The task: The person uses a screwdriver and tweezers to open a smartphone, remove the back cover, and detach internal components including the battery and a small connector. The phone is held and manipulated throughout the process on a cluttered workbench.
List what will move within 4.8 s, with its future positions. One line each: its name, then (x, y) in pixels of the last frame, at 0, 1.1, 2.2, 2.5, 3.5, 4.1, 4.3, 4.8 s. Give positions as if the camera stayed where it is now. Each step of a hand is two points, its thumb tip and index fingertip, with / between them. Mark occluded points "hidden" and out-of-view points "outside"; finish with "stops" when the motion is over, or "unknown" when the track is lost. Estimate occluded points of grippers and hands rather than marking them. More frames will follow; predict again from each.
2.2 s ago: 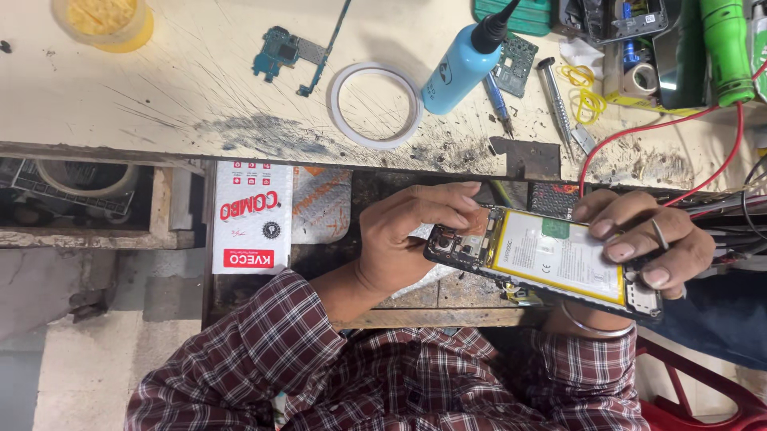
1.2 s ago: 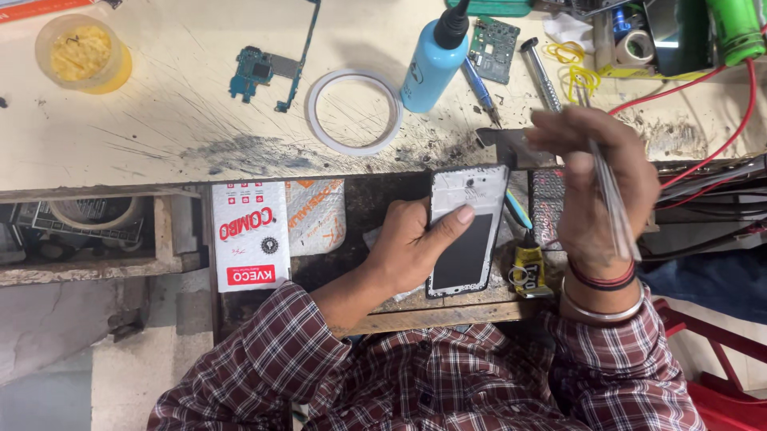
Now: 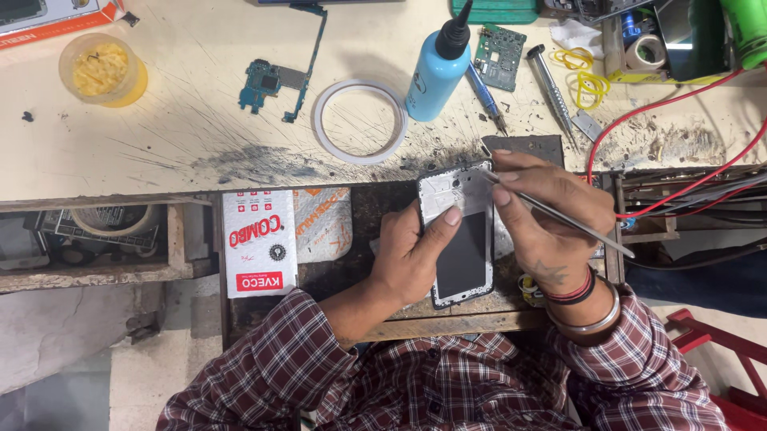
metal tweezers: (556, 213) (524, 221) (539, 220) (552, 219) (557, 216) (554, 220) (547, 216) (538, 219)
left hand: (455, 211)/(465, 203) (465, 221)/(472, 213) (461, 221)/(469, 209) (460, 222)/(466, 222) (459, 221)/(466, 222) (458, 220)/(462, 221) (459, 222)/(462, 224) (448, 216)/(457, 210)
right hand: (496, 187)/(506, 178) (475, 205)/(477, 204) (481, 195)/(481, 197) (489, 192)/(490, 195) (505, 186)/(504, 189) (502, 182)/(500, 192) (496, 183)/(494, 190) (496, 192)/(496, 194)

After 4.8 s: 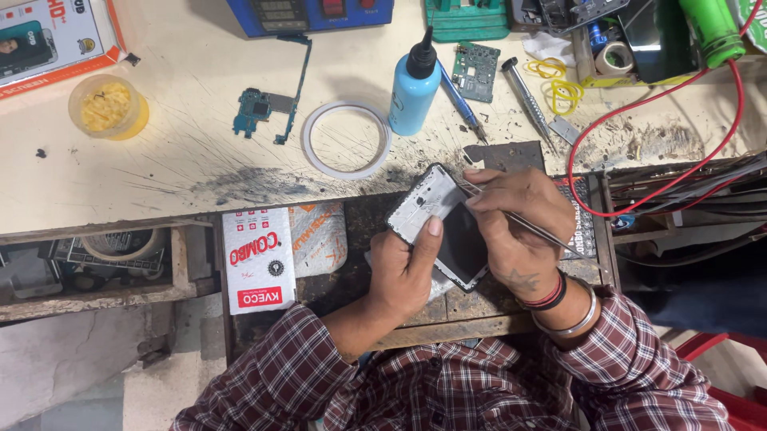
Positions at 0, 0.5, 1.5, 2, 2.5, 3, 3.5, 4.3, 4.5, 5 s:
opened smartphone: (443, 227) (428, 217) (408, 207) (408, 206) (455, 191) (466, 226) (468, 209) stops
metal tweezers: (521, 220) (519, 221) (534, 222) (532, 221) (569, 178) (584, 186) (579, 196) (596, 196) (596, 197) (577, 203)
left hand: (437, 223)/(446, 217) (408, 215)/(421, 213) (384, 213)/(393, 189) (385, 214)/(395, 194) (394, 219)/(430, 188) (442, 237)/(456, 221) (453, 240)/(465, 208) stops
right hand: (479, 197)/(479, 199) (480, 202)/(473, 203) (480, 201)/(474, 200) (475, 198)/(473, 195) (510, 165)/(516, 163) (509, 182)/(515, 173) (510, 170)/(517, 167) (534, 155)/(540, 156) (536, 153)/(541, 156) (510, 169)/(515, 175)

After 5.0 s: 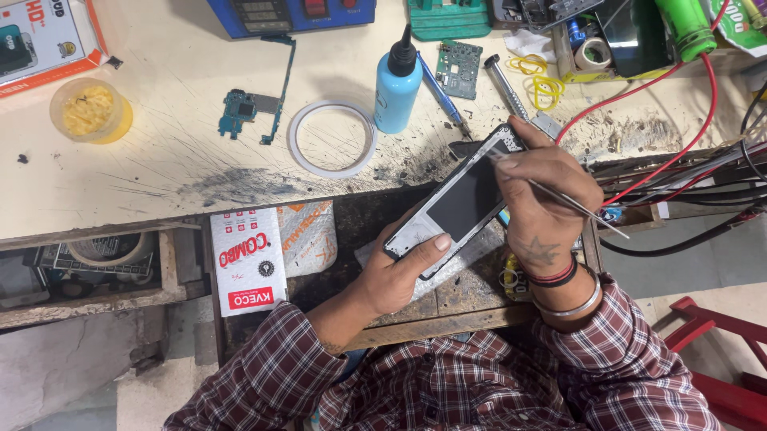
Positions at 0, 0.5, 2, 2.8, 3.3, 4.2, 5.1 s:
opened smartphone: (459, 201) (462, 202) (459, 203) (457, 198) (470, 191) (451, 204) (483, 256)
metal tweezers: (561, 196) (580, 190) (571, 194) (553, 200) (483, 266) (642, 152) hidden
left hand: (444, 239)/(456, 205) (448, 242)/(460, 208) (447, 242)/(459, 204) (443, 235)/(454, 203) (441, 241)/(447, 209) (381, 213)/(392, 202) (392, 224)/(411, 223)
right hand: (496, 166)/(501, 171) (519, 153)/(524, 154) (519, 148)/(520, 154) (494, 167)/(487, 177) (419, 253)/(415, 257) (596, 115)/(565, 127) (456, 254)/(441, 222)

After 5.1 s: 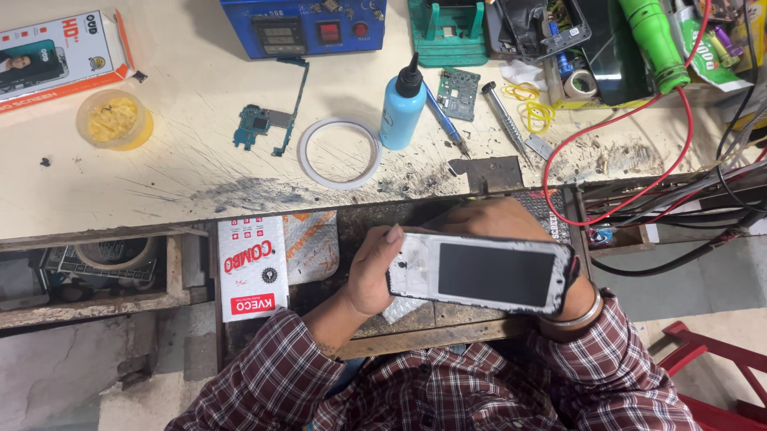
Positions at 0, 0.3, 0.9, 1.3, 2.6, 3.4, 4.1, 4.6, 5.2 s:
opened smartphone: (477, 271) (461, 218) (492, 208) (475, 237) (424, 308) (369, 321) (403, 345) (419, 350) (411, 334)
metal tweezers: hidden hidden hidden hidden hidden (428, 254) (451, 256) (454, 267) (454, 267)
left hand: (391, 237)/(409, 237) (374, 223)/(399, 220) (437, 232)/(448, 234) (443, 231)/(424, 261) (412, 313)/(417, 296) (362, 316)/(394, 292) (392, 342)/(432, 335) (401, 342)/(447, 342) (360, 323)/(421, 309)
right hand: (452, 267)/(438, 236) (477, 276)/(466, 233) (510, 201)/(499, 171) (488, 230)/(472, 207) (490, 342)/(489, 320) (472, 261)/(458, 243) (479, 272)/(479, 263) (437, 339)/(443, 322) (438, 391)/(432, 349)

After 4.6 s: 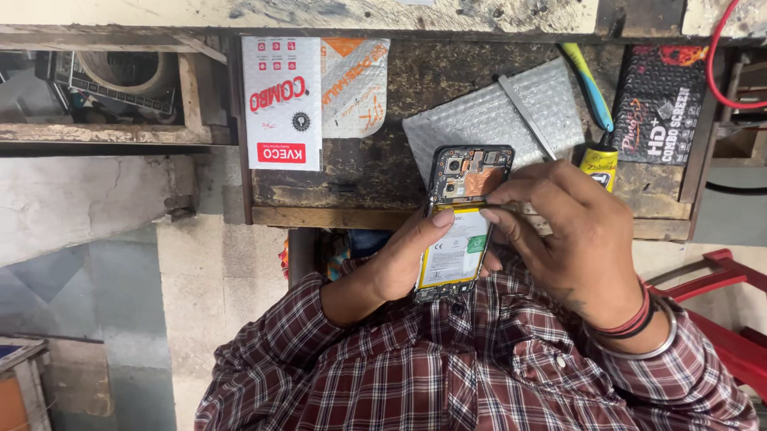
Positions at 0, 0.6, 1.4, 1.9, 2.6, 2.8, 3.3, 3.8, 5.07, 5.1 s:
opened smartphone: (461, 223) (454, 206) (466, 212) (468, 224) (472, 230) (475, 231) (458, 185) (465, 183) (440, 187) (440, 187)
left hand: (442, 211)/(491, 220) (399, 185)/(470, 181) (421, 192)/(478, 191) (429, 198)/(492, 208) (432, 197)/(492, 208) (434, 197)/(494, 212) (390, 173)/(494, 162) (420, 179)/(498, 152) (479, 260)/(459, 136) (479, 261)/(461, 139)
right hand: (488, 214)/(501, 195) (477, 266)/(481, 222) (491, 291)/(499, 218) (502, 250)/(514, 179) (493, 270)/(479, 211) (496, 269)/(481, 213) (539, 239)/(533, 216) (543, 240)/(510, 242) (521, 250)/(528, 217) (520, 249)/(528, 217)

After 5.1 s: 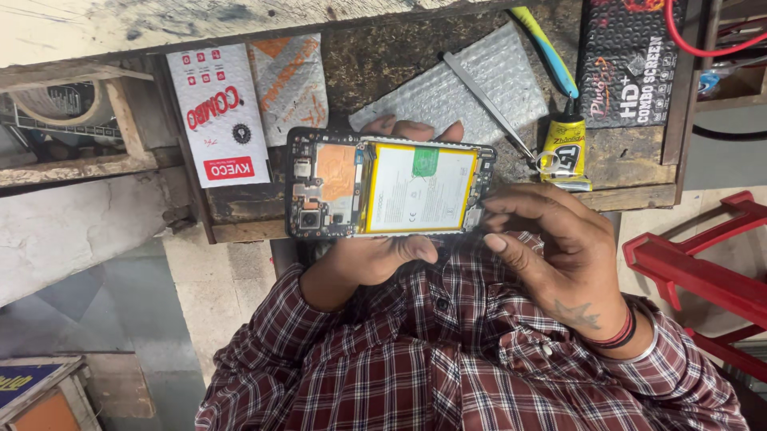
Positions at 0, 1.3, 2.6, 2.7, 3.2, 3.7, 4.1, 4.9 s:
opened smartphone: (391, 184) (397, 158) (407, 150) stops
left hand: (436, 260)/(403, 130) (409, 230)/(414, 113) (385, 181)/(431, 127) (387, 179)/(432, 128) (388, 171)/(438, 132) (388, 166)/(433, 126) (387, 163)/(433, 127) (392, 161)/(438, 131)
right hand: (488, 239)/(493, 203) (500, 193)/(505, 175) (484, 203)/(463, 184) (482, 203)/(462, 184) (485, 205)/(459, 184) (485, 202)/(459, 183) (475, 209)/(455, 186) (476, 207)/(453, 184)

